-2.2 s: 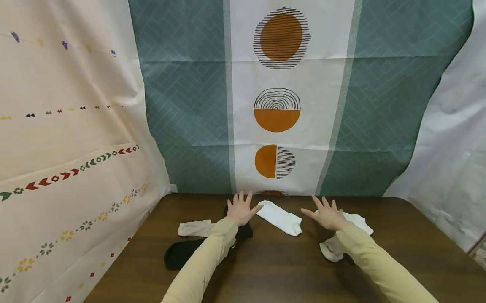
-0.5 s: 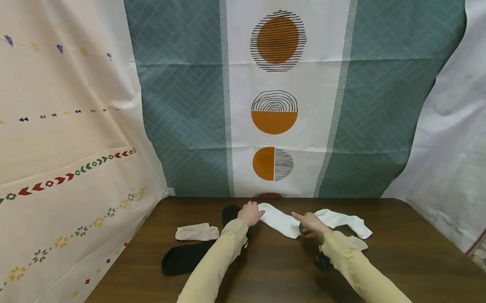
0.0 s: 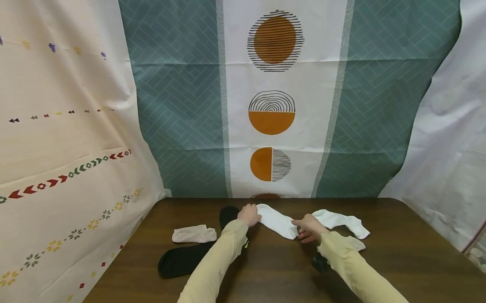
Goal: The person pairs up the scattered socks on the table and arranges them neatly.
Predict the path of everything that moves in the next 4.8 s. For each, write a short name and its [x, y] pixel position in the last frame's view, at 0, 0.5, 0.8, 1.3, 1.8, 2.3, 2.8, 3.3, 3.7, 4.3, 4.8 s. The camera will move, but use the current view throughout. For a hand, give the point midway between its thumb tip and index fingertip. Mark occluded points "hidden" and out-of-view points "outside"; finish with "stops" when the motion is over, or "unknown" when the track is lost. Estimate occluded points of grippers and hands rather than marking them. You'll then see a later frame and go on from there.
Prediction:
left hand: [255, 213] [253, 214] [252, 213] [252, 217] [251, 218] [248, 219] [249, 219] [250, 220] stops
right hand: [294, 225] [294, 229] [297, 229] [298, 229] [298, 228] [299, 227] [300, 225] stops

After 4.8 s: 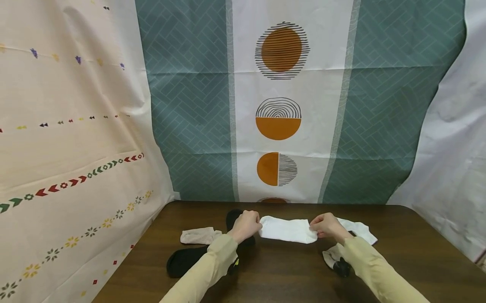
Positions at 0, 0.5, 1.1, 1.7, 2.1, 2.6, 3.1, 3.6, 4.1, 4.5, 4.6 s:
white ankle sock: [288, 230] [288, 231] [288, 232] [288, 235] [289, 236] [289, 238] [290, 242] [289, 243] [289, 246] stops
left hand: [256, 226] [257, 226] [256, 228] [255, 230] [256, 232] [256, 233] [256, 236] [255, 238] [255, 241] stops
right hand: [309, 229] [309, 229] [309, 230] [309, 233] [311, 235] [311, 237] [312, 239] [311, 241] [311, 243] stops

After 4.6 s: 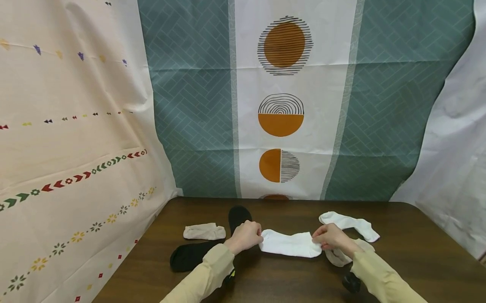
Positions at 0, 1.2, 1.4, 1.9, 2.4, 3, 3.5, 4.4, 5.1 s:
left hand: [258, 239] [258, 245] [257, 247] [257, 244] [257, 239] [263, 234] [270, 231] [283, 227] [288, 226]
right hand: [311, 241] [310, 244] [311, 245] [314, 243] [317, 242] [322, 240] [327, 240] [331, 238] [337, 235]

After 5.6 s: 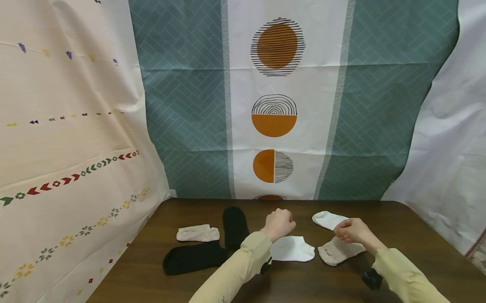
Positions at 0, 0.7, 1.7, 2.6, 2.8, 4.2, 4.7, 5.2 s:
left hand: [288, 225] [293, 227] [302, 225] [309, 223] [309, 223] [314, 227] [316, 227] [312, 230]
right hand: [335, 234] [343, 233] [352, 232] [356, 224] [358, 224] unknown

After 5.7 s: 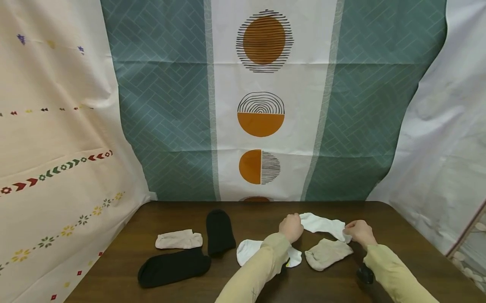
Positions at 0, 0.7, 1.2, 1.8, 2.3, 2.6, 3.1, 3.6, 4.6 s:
white ankle sock: [327, 225] [326, 225] [324, 225] [322, 227] [317, 225] [314, 224] [310, 224] [306, 224] [294, 225]
left hand: [297, 224] [296, 221] [293, 219] [290, 222] [285, 221] [282, 220] [278, 221] [273, 220] [264, 217]
right hand: [344, 232] [344, 232] [343, 230] [341, 228] [337, 225] [336, 223] [332, 223] [327, 223] [314, 223]

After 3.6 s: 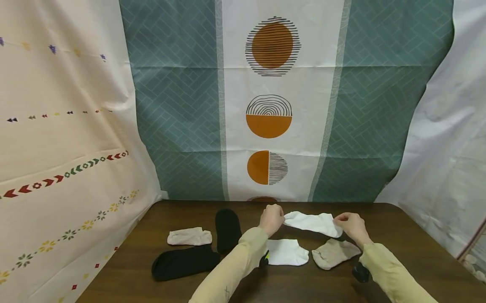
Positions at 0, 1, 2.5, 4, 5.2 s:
white ankle sock: [313, 223] [301, 224] [293, 227] [286, 232] [282, 240]
left hand: [280, 219] [272, 216] [260, 223] [254, 228] [250, 236]
right hand: [334, 222] [322, 222] [313, 224] [306, 228] [301, 233]

